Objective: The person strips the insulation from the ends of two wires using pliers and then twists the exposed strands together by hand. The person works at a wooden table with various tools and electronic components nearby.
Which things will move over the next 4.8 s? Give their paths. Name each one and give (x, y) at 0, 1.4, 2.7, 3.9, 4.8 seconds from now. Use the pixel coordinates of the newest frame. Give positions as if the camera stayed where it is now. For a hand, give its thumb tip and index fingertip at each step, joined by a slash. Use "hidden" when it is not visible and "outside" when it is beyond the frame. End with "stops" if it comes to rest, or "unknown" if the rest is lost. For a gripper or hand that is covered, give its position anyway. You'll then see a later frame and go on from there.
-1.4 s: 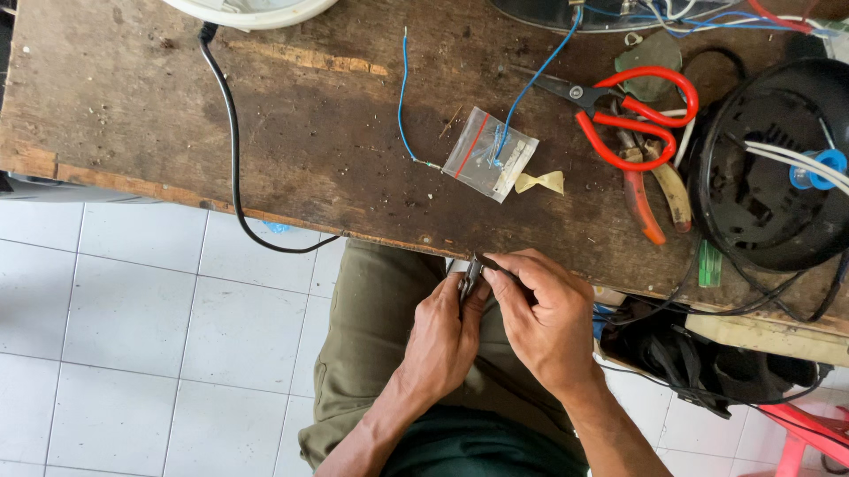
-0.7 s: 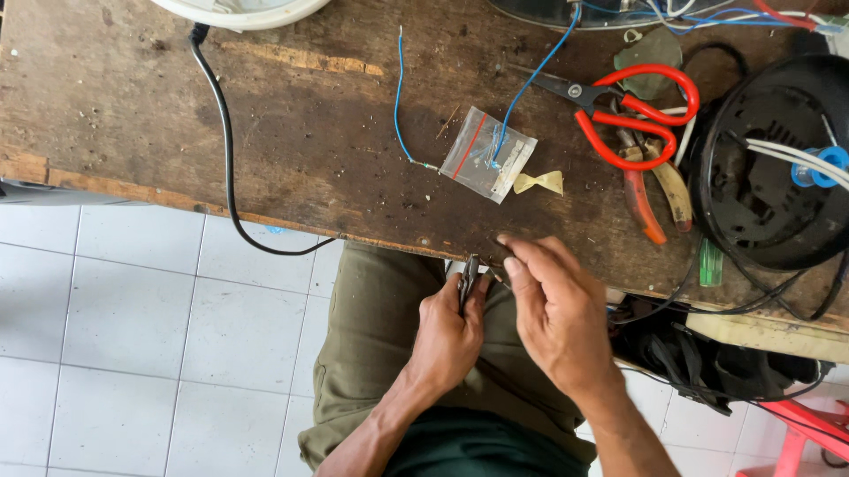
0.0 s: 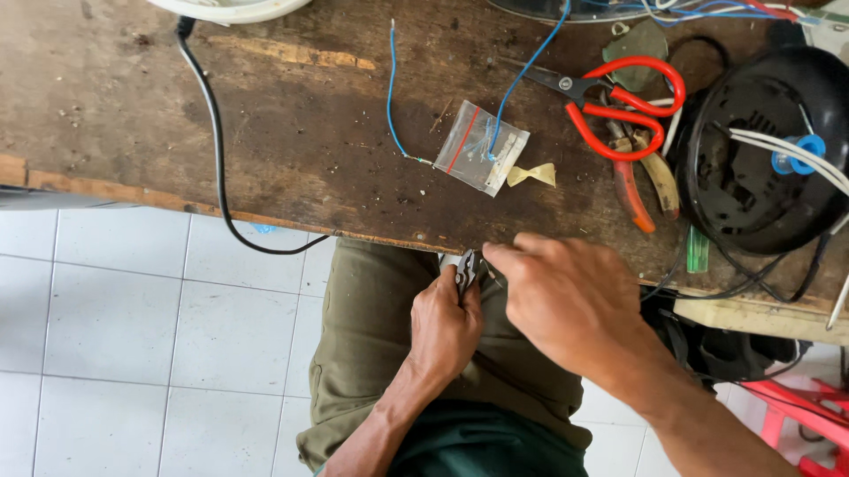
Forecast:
right hand: (523, 278)/(490, 248) (497, 279)/(495, 272) (511, 279)/(497, 271) (508, 290)/(492, 248) (490, 275)/(483, 235)

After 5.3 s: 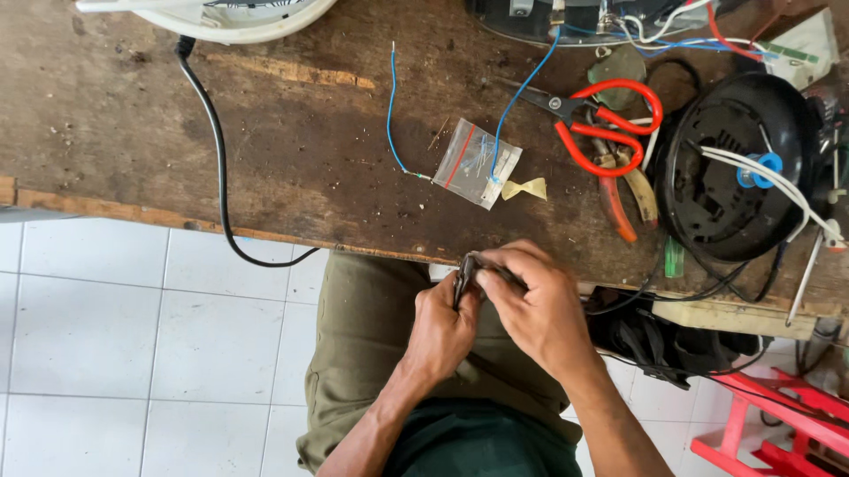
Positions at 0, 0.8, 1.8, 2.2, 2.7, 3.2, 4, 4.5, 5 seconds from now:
metal pliers with worn tan handles: (463, 282) (477, 243) (455, 246) (447, 246) (445, 241) (456, 241) (447, 251) (458, 256) (463, 274)
thin metal scraper blade: (496, 269) (562, 263) (557, 264) (552, 271) (556, 274) (561, 277) (570, 275) (563, 286) (600, 240)
small thermal fuse with bare leads: hidden (522, 245) (513, 250) (509, 258) (511, 263) (512, 268) (514, 263) (508, 268) (510, 225)
left hand: (469, 285)/(472, 303) (521, 246)/(529, 235) (519, 256)/(515, 244) (507, 248)/(507, 253) (497, 239)/(497, 246) (513, 259)/(497, 252) (501, 257)/(490, 249) (504, 253)/(495, 255) (493, 279)/(484, 223)
right hand: (478, 270)/(475, 255) (526, 255)/(526, 259) (522, 257)/(527, 259) (511, 265)/(518, 269) (511, 269)/(514, 269) (522, 269)/(519, 262) (527, 265)/(528, 263) (517, 270)/(515, 274) (564, 230)/(554, 232)

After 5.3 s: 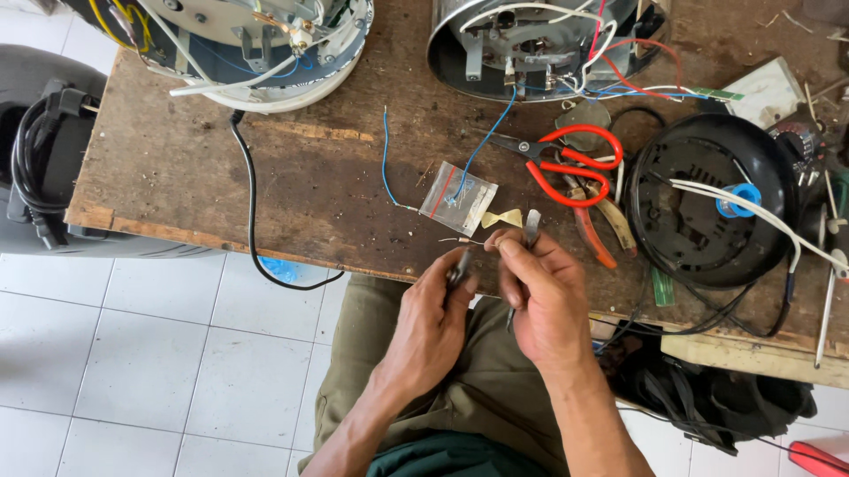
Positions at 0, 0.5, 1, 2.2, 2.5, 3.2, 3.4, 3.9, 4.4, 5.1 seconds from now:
metal pliers with worn tan handles: (456, 274) (403, 263) (386, 257) (510, 311) (494, 302) (479, 293) (478, 294) (473, 296) (475, 297) (465, 313)
thin metal scraper blade: (525, 252) (499, 247) (527, 233) stops
small thermal fuse with bare leads: (463, 240) (459, 258) (440, 237) (437, 251) (437, 253) (452, 263) (451, 263) (450, 265) (453, 268) (426, 270)
left hand: (471, 280)/(471, 256) (449, 253)/(450, 253) (428, 241)/(432, 237) (436, 253)/(434, 256) (435, 253)/(437, 247) (440, 262)/(454, 258) (437, 262)/(452, 260) (437, 262)/(450, 262) (441, 266)/(455, 263) (476, 316)/(484, 300)
right hand: (508, 246)/(498, 247) (474, 258)/(471, 253) (467, 274)/(474, 249) (486, 321)/(490, 276) (470, 309)/(466, 296) (468, 298)/(464, 276) (467, 301)/(466, 281) (460, 303)/(454, 300) (458, 303)/(456, 303) (457, 358)/(469, 319)

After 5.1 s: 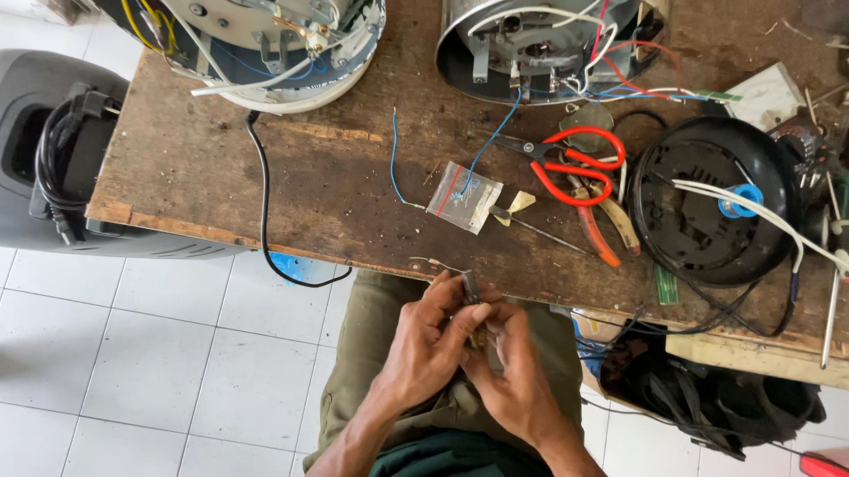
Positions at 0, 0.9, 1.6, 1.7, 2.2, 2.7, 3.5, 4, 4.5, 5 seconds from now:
metal pliers with worn tan handles: (472, 305) (432, 298) (442, 298) (442, 297) (448, 297) stops
thin metal scraper blade: (535, 229) (535, 229) (456, 276) (453, 276) (455, 277) (457, 278) (458, 273) (456, 272) stops
small thermal fuse with bare leads: (435, 262) (416, 251) (433, 264) (434, 263) (447, 264) (453, 266) (439, 251) (444, 255) (439, 254) (437, 254)
left hand: (483, 305)/(491, 291) (448, 293)/(436, 319) (451, 296)/(447, 298) (451, 298)/(444, 302) (444, 313)/(436, 310) (444, 315)/(435, 311) (454, 296)/(442, 309) (453, 302)/(442, 308) (453, 306)/(443, 311) (455, 296)/(447, 312)
right hand: (464, 350)/(476, 312) (528, 274)/(525, 258) (487, 291)/(461, 267) (485, 290)/(461, 270) (490, 298)/(463, 271) (498, 288)/(488, 293) (473, 280)/(455, 260) (475, 286)/(464, 283) (467, 275)/(457, 259) (477, 278)/(454, 272)

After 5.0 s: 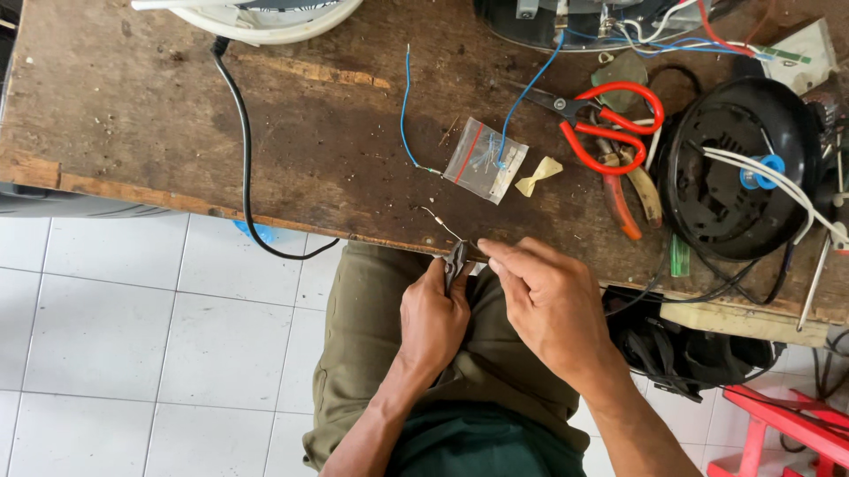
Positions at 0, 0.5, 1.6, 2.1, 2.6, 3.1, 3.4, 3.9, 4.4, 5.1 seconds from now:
metal pliers with worn tan handles: (454, 265) (460, 265) (449, 259) (456, 254) (470, 245) (491, 243) (368, 182) (372, 159) stops
thin metal scraper blade: (475, 248) (473, 258) (481, 252) (504, 216) (532, 198) (573, 204) (581, 199) (595, 190) stops
small thermal fuse with bare leads: (439, 221) (452, 226) (437, 240) (447, 247) (464, 225) (476, 213) (477, 213) (482, 206) (498, 206) (506, 199)
left hand: (462, 269)/(452, 285) (458, 284)/(442, 281) (452, 272)/(440, 277) (464, 266)/(443, 286) (497, 253)/(495, 270) (518, 269)/(526, 245) (393, 200)/(380, 198) (440, 194)/(434, 170) (487, 196)/(476, 192) (478, 198)/(479, 186)
right hand: (502, 256)/(476, 250) (500, 258)/(486, 264) (481, 251)/(475, 232) (480, 220)/(475, 227) (494, 195)/(485, 195) (529, 200)/(526, 183) (553, 182)/(552, 149) (475, 213)/(491, 219) (494, 216)/(506, 213) (505, 202)/(511, 201)

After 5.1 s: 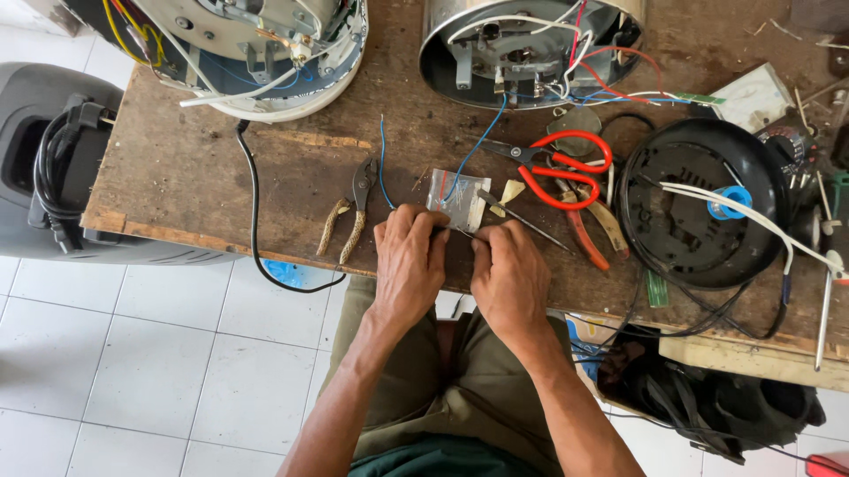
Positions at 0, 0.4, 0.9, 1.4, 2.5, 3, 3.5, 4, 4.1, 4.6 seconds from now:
small thermal fuse with bare leads: (467, 235) (495, 227) stops
short blue wire with metal end: (381, 175) (382, 174) (379, 176) (377, 175) (509, 233) (517, 235) (514, 236) (518, 246) (517, 244) (503, 254)
left hand: (447, 236)/(446, 225) (462, 236)/(458, 226) (402, 232)/(402, 226) (372, 246)/(367, 240) (396, 248)/(410, 249) (425, 265)/(436, 272) (431, 267)/(441, 273) (432, 264)/(447, 261) (442, 274)/(451, 261) (440, 261)/(445, 264)
right hand: (475, 239)/(480, 238) (498, 232)/(498, 226) (510, 233)/(508, 223) (401, 207)/(403, 205) (471, 254)/(464, 243) (480, 267)/(476, 262) (472, 272)/(470, 269) (482, 266)/(478, 258) (486, 259)/(486, 269) (478, 262)/(477, 259)

